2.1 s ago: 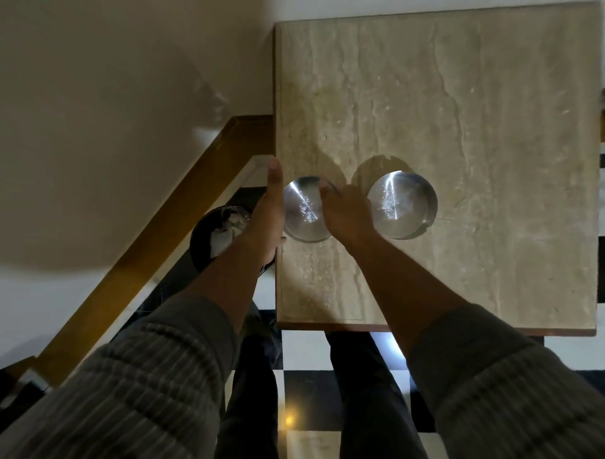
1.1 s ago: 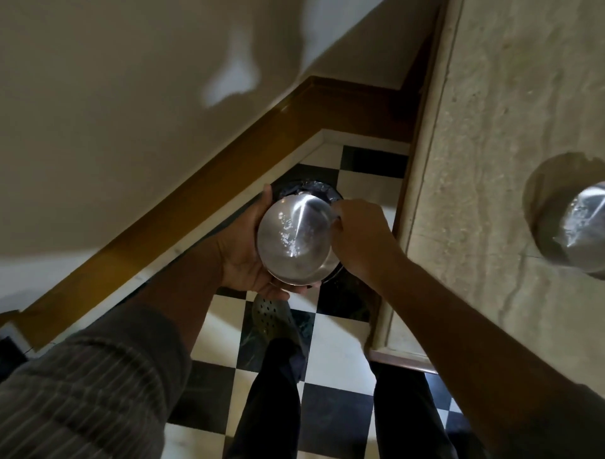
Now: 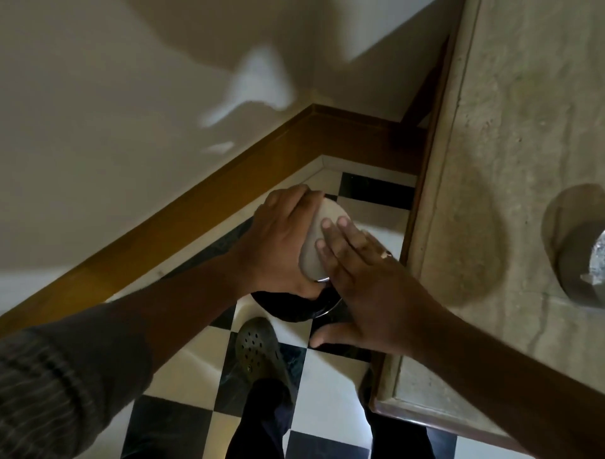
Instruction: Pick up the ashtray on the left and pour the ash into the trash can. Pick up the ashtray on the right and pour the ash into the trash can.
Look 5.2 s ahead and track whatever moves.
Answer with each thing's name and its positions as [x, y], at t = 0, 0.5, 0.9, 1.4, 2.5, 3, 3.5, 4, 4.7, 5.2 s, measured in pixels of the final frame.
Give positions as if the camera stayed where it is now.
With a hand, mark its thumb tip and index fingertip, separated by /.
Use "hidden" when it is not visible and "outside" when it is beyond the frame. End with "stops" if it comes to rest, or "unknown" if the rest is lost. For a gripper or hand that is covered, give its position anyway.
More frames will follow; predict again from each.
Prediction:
round steel ashtray: [320, 238] [301, 251] [296, 253] [292, 254] [508, 222] [522, 225] [515, 238] [496, 233] stops
round steel ashtray: [598, 265] [598, 265] [598, 265] [598, 265] [598, 265] [598, 265] [598, 265] [598, 265] [586, 262] [442, 212]
left hand: [321, 288]/[315, 201] [301, 300]/[296, 215] [298, 299]/[291, 209] [303, 293]/[295, 219] [487, 163]/[491, 173] [520, 184]/[508, 192] [500, 198]/[461, 212] [595, 268]/[527, 301] outside [448, 170]/[450, 223]
right hand: [308, 340]/[321, 232] [293, 345]/[299, 244] [287, 338]/[296, 232] [317, 282]/[299, 253] [545, 234]/[526, 238] [550, 259]/[539, 226] [550, 276]/[538, 258] outside/[598, 335] outside [567, 202]/outside

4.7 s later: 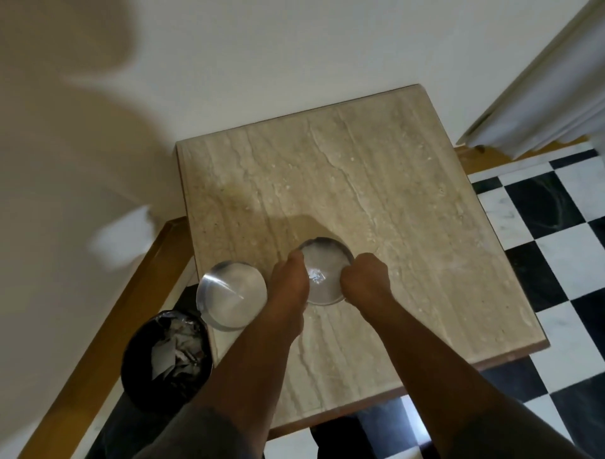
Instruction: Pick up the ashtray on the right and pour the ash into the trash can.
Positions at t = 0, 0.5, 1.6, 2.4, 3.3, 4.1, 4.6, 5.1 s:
round steel ashtray: [323, 271] [188, 299] [129, 351] [167, 355] [165, 353] [163, 362] [147, 364] [171, 296]
left hand: [295, 252]/[304, 256] [158, 291]/[191, 308] [95, 346]/[149, 336] [172, 395]/[159, 328] [175, 386]/[152, 326] [127, 347]/[143, 344] [106, 345]/[116, 350] [113, 279]/[138, 286]
right hand: [350, 271]/[352, 270] [219, 279]/[225, 280] [160, 333]/[148, 328] [126, 424]/[130, 334] [141, 425]/[128, 343] [179, 350]/[185, 336] [172, 352]/[180, 349] [207, 283]/[211, 274]

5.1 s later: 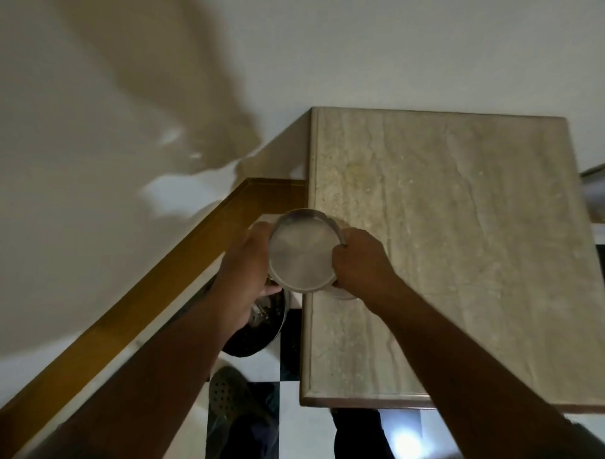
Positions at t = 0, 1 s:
round steel ashtray: [305, 251] [442, 270]
left hand: [267, 220]/[280, 233] [450, 251]/[436, 255]
right hand: [340, 248]/[335, 241] [462, 280]/[456, 277]

